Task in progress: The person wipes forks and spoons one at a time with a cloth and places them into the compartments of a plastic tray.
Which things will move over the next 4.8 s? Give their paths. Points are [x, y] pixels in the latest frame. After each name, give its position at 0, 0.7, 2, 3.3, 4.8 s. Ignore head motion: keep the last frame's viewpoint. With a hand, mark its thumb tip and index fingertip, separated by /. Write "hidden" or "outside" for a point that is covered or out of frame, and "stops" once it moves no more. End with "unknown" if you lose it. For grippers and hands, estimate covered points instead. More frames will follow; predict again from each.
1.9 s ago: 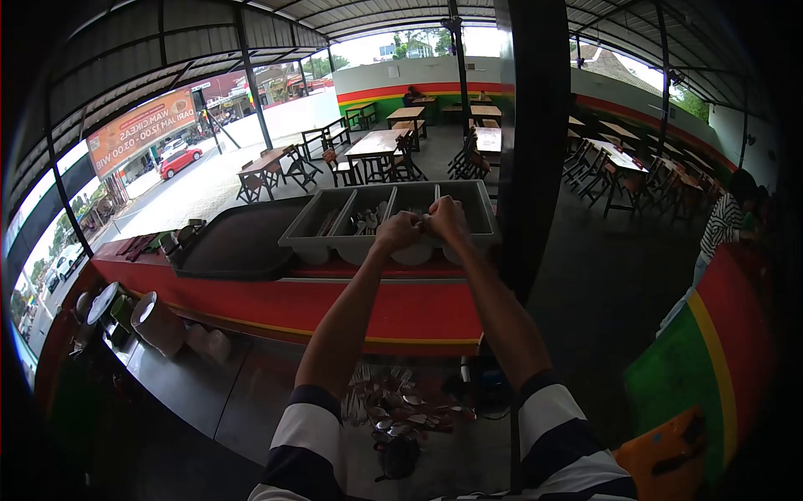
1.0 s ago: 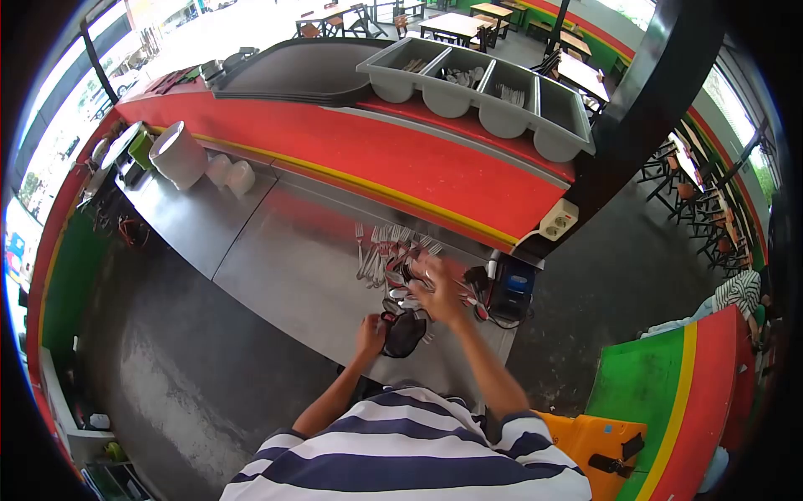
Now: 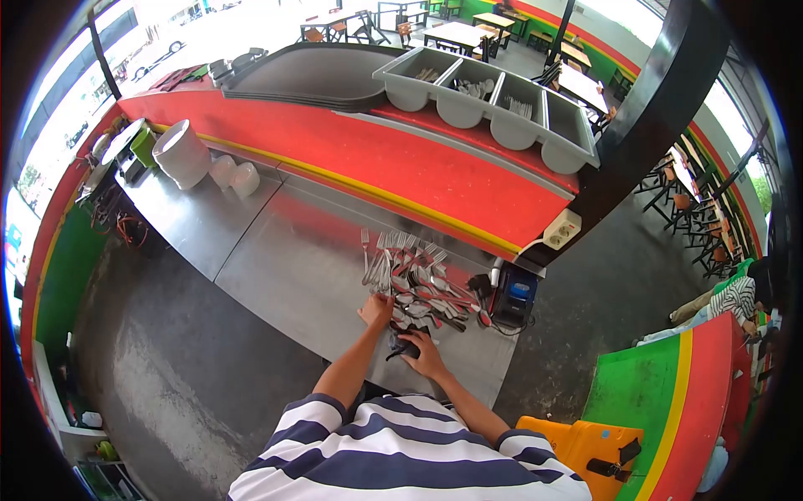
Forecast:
dark grey and pink cloth: [406, 343] [417, 326] [425, 347] [441, 316] [424, 327]
metal fork: [388, 291] [397, 319] [411, 354] [395, 347] [407, 347]
left hand: [392, 299]/[386, 301] [393, 320]/[394, 321] [411, 360]/[411, 370] [381, 366]/[385, 367] [408, 351]/[407, 346]
right hand: [402, 357]/[401, 336] [423, 324]/[426, 312] [425, 333]/[425, 328] [446, 306]/[450, 303] [428, 310]/[431, 307]

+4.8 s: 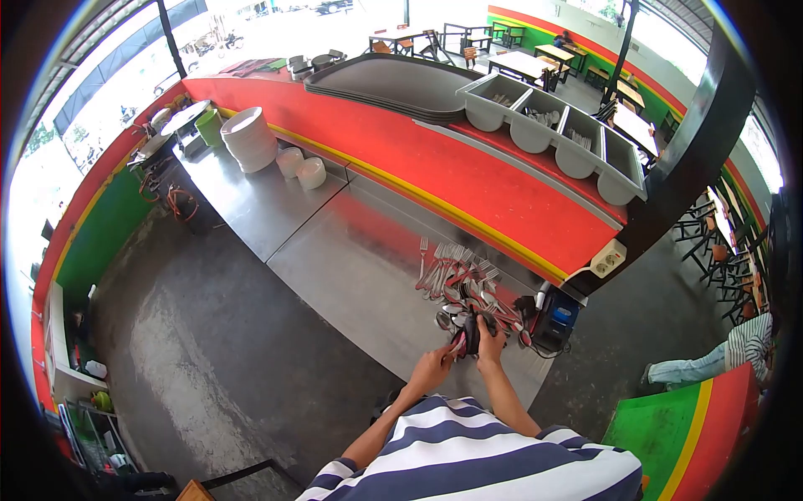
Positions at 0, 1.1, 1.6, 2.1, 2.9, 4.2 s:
dark grey and pink cloth: [472, 334] [478, 323] [457, 337] [472, 327] [450, 341] [441, 359]
metal fork: [454, 349] [446, 338] [442, 345] [451, 340] [443, 333] [460, 310]
left hand: [454, 353]/[453, 349] [433, 344]/[438, 345] [443, 346]/[442, 355] [440, 349]/[443, 353] [439, 345]/[441, 356] [448, 335]/[454, 348]
right hand: [480, 317]/[482, 315] [501, 311]/[489, 308] [466, 321]/[465, 320] [482, 308]/[479, 307] [454, 333]/[450, 329] [458, 335]/[461, 330]

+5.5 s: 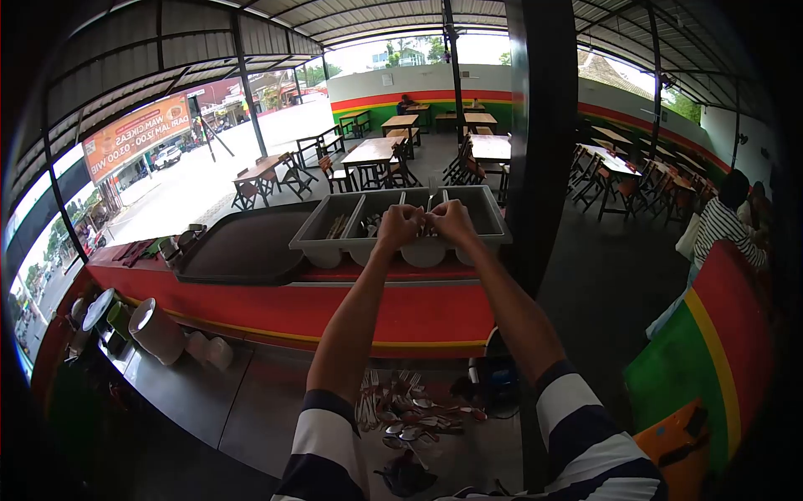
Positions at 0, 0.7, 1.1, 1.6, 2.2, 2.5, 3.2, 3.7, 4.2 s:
dark grey and pink cloth: [406, 475] [406, 475] [406, 475] [406, 475] [396, 478] [396, 474] [409, 462] [430, 421] [392, 469]
metal fork: hidden hidden hidden hidden [368, 410] [373, 433] [393, 464] [411, 469] hidden
left hand: [423, 212]/[421, 216] [417, 214]/[415, 216] [375, 285]/[378, 283] [375, 423]/[370, 421] [372, 421]/[369, 425] [377, 450]/[380, 453] [399, 475]/[401, 476] [409, 486]/[412, 489] [406, 486]/[408, 481]
right hand: [426, 216]/[431, 219] [423, 213]/[432, 211] [410, 213]/[413, 212] [388, 448]/[390, 438] [394, 480]/[388, 463] [392, 470]/[392, 455] [396, 445]/[400, 446] [437, 400]/[440, 397] [391, 477]/[390, 463]

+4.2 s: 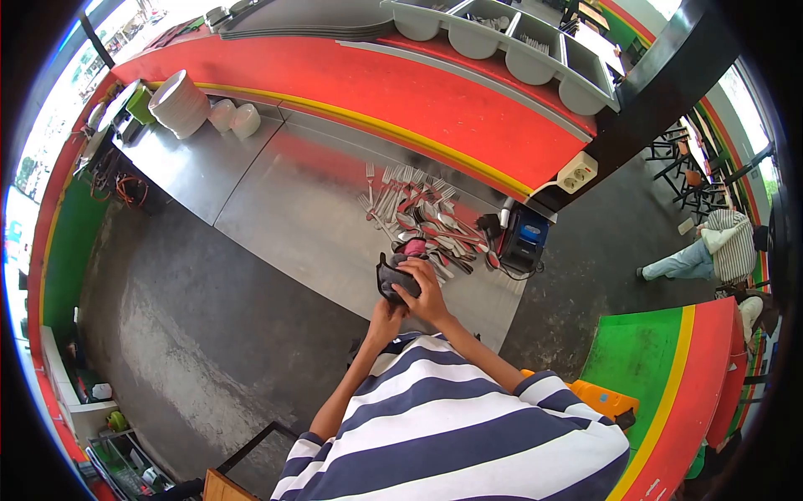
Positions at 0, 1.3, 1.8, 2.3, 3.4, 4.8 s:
dark grey and pink cloth: [398, 278] [425, 273] [435, 241] [421, 300] [469, 238] [439, 249]
metal fork: hidden [406, 293] [409, 282] [414, 272] [421, 284] [406, 287]
left hand: [402, 304]/[407, 299] [407, 299]/[409, 301] [399, 306]/[400, 310] [401, 291]/[409, 302] [399, 307]/[402, 313] [387, 306]/[392, 316]
right hand: [397, 287]/[402, 269] [417, 265]/[435, 253] [433, 228]/[443, 222] [417, 282]/[410, 281] [469, 214]/[469, 218] [444, 234]/[457, 232]

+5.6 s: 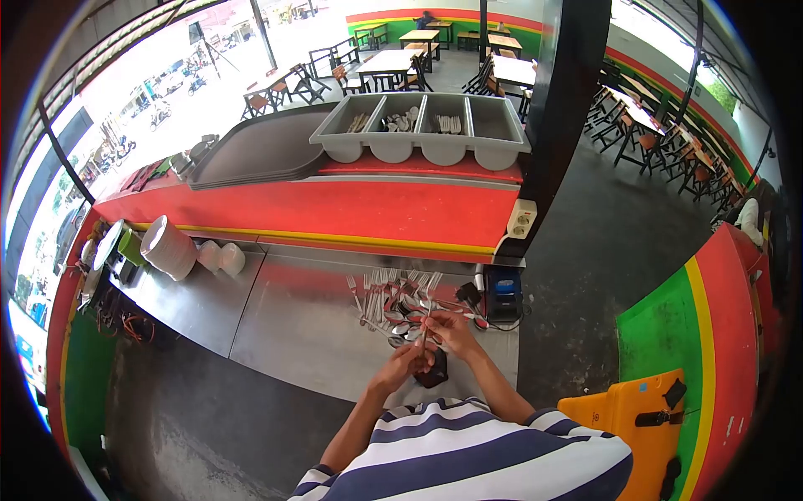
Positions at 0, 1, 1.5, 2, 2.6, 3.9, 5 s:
dark grey and pink cloth: [433, 369] [433, 369] [433, 369] [433, 369] [418, 362] [394, 342] [422, 321]
metal fork: [425, 324] [455, 109] [461, 123] [455, 122] hidden hidden hidden
metal fork: hidden hidden hidden hidden hidden [380, 323] [404, 345]
left hand: [421, 343]/[434, 351] [457, 115]/[448, 116] [457, 136]/[457, 133] [451, 120]/[448, 122] [390, 359]/[389, 360] [382, 344]/[381, 336] [397, 360]/[398, 361]
right hand: [429, 321]/[422, 323] [451, 99]/[457, 100] [465, 122]/[469, 117] [463, 112]/[466, 112] [420, 359]/[421, 343] [395, 349]/[404, 334] [423, 310]/[429, 306]

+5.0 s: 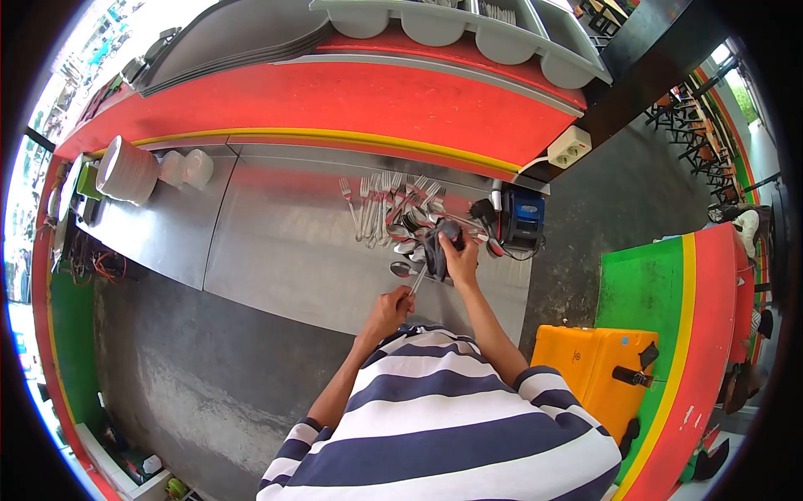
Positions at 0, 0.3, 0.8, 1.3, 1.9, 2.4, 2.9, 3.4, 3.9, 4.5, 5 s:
dark grey and pink cloth: [440, 248] [478, 228] [428, 282] [438, 263] [498, 232] [446, 290] [453, 277] [455, 271] [480, 229] [438, 271] [454, 255]
metal fork: [419, 278] [412, 259] [434, 246] [432, 257] [434, 259] [441, 262] [449, 259] [432, 273] [427, 266] [421, 262] [430, 266]
left hand: [411, 297]/[410, 297] [405, 290]/[407, 290] [413, 285]/[413, 279] [419, 289]/[420, 286] [409, 290]/[409, 293] [428, 290]/[433, 298] [428, 291]/[427, 295] [416, 297]/[418, 296] [407, 294]/[408, 303] [416, 279]/[417, 283] [418, 286]/[416, 293]
right hand: [443, 234]/[448, 229] [493, 219]/[490, 215] [423, 272]/[425, 270] [438, 246]/[435, 246] [511, 218]/[509, 214] [435, 280]/[432, 277] [451, 254]/[449, 255] [460, 243]/[455, 243] [501, 203]/[488, 202] [438, 248]/[432, 248] [464, 225]/[456, 228]

